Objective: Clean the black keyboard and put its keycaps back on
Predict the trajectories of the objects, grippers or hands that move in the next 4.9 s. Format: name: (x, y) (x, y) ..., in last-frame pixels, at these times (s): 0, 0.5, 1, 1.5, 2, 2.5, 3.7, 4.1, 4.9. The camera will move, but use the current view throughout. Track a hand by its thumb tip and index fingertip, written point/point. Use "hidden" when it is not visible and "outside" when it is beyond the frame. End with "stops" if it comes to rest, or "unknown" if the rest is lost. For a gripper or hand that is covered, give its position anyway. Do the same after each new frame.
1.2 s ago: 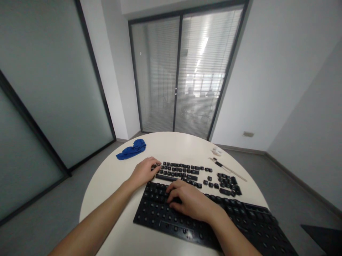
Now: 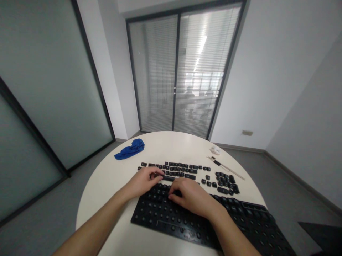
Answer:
black keycap: (161, 175) (167, 198) (167, 195) (167, 196) (166, 197) stops
left hand: (161, 178)/(164, 176) (165, 202)/(168, 202) (164, 198)/(167, 197) (164, 200)/(165, 198) (163, 203)/(165, 200) (165, 201)/(166, 199) (166, 202)/(166, 200) (163, 206)/(164, 207) (165, 166)/(166, 165)

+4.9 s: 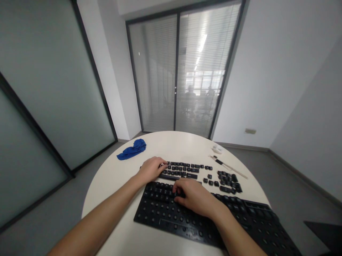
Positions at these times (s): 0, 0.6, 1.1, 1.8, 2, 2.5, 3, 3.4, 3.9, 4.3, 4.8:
black keycap: (168, 163) (167, 163) (174, 173) (173, 194) (174, 198) stops
left hand: (167, 166)/(168, 165) (168, 162)/(168, 163) (172, 175)/(174, 174) (172, 195)/(169, 197) (171, 194)/(170, 196) (166, 198)/(171, 191) (168, 199)/(172, 191) (170, 200)/(174, 190) (169, 201)/(175, 189) (166, 205)/(172, 190) (164, 205)/(170, 188)
right hand: (178, 199)/(175, 195) (178, 200)/(175, 194) (176, 193)/(176, 192) (177, 201)/(175, 197) (178, 202)/(176, 199) (177, 201)/(176, 202) (175, 202)/(176, 203) (176, 203)/(176, 205) (177, 199)/(178, 207) (174, 197)/(173, 200) (172, 159)/(172, 159)

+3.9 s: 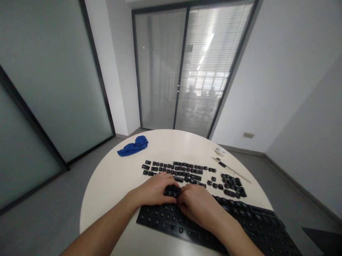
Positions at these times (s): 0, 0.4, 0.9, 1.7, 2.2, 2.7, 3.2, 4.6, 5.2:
black keycap: (175, 163) (175, 163) (175, 163) (179, 171) (182, 201) (182, 202) (183, 203) stops
left hand: (175, 203)/(180, 190) (172, 207)/(178, 192) (169, 207)/(175, 189) stops
right hand: (183, 201)/(183, 209) (181, 199)/(178, 202) (176, 159)/(176, 158) (180, 173)/(178, 172) (183, 206)/(182, 206) (186, 204)/(181, 206) (189, 209)/(186, 209) (190, 206)/(188, 208) (191, 204)/(187, 205)

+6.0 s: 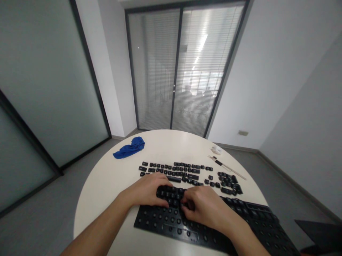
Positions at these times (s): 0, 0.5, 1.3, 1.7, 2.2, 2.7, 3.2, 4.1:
left hand: (167, 209)/(174, 189) (167, 208)/(174, 189) (176, 207)/(180, 190) (179, 208)/(182, 202) (180, 210)/(181, 207) (181, 211)/(183, 209) (182, 212)/(182, 210) (178, 211)/(180, 207)
right hand: (188, 208)/(185, 209) (186, 206)/(186, 208) (186, 207)/(185, 209) (183, 205)/(186, 201) (190, 190)/(191, 192) (191, 189)/(191, 191) (190, 190)/(191, 192) (181, 163)/(180, 164)

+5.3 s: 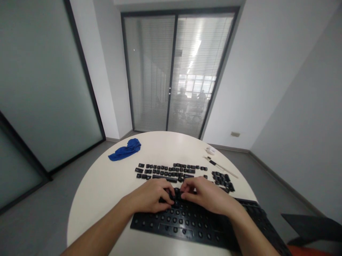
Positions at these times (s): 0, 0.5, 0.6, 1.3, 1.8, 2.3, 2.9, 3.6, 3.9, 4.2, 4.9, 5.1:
black keycap: (182, 193) (181, 204) (181, 204) (181, 202) (181, 202) (181, 203) stops
black keycap: (175, 165) (175, 165) (175, 165) (175, 165) (175, 165) (175, 165) (175, 165) (175, 165) (175, 165) (173, 163) (185, 197) (186, 203)
left hand: (171, 207)/(174, 208) (170, 207)/(172, 208) (170, 206)/(172, 208) (170, 206)/(171, 206) (170, 206)/(172, 207) (173, 210)/(181, 206) (172, 208)/(178, 203) (170, 209)/(175, 199) stops
right hand: (183, 196)/(182, 195) (185, 205)/(182, 210) (185, 204)/(182, 210) (184, 202)/(186, 206) (184, 202)/(185, 205) (185, 202)/(184, 200) (185, 203)/(186, 202) (180, 171)/(180, 172) (175, 162)/(173, 161) (174, 164)/(171, 164) (189, 204)/(183, 198) (191, 210)/(185, 203)

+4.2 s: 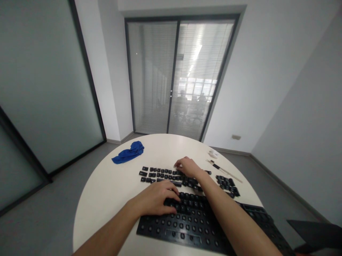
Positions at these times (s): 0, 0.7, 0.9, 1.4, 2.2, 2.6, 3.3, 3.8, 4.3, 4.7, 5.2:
black keycap: (177, 166) (191, 203) (192, 208) (194, 213) (193, 212) stops
right hand: (178, 168)/(175, 167) (195, 210)/(189, 203) (197, 215)/(191, 209) (199, 218)/(193, 211) (196, 216)/(194, 212) (195, 213)/(196, 214) (196, 214)/(197, 215) (197, 215)/(195, 215) (189, 186)/(188, 188) (181, 167)/(179, 165) (181, 167)/(178, 165)

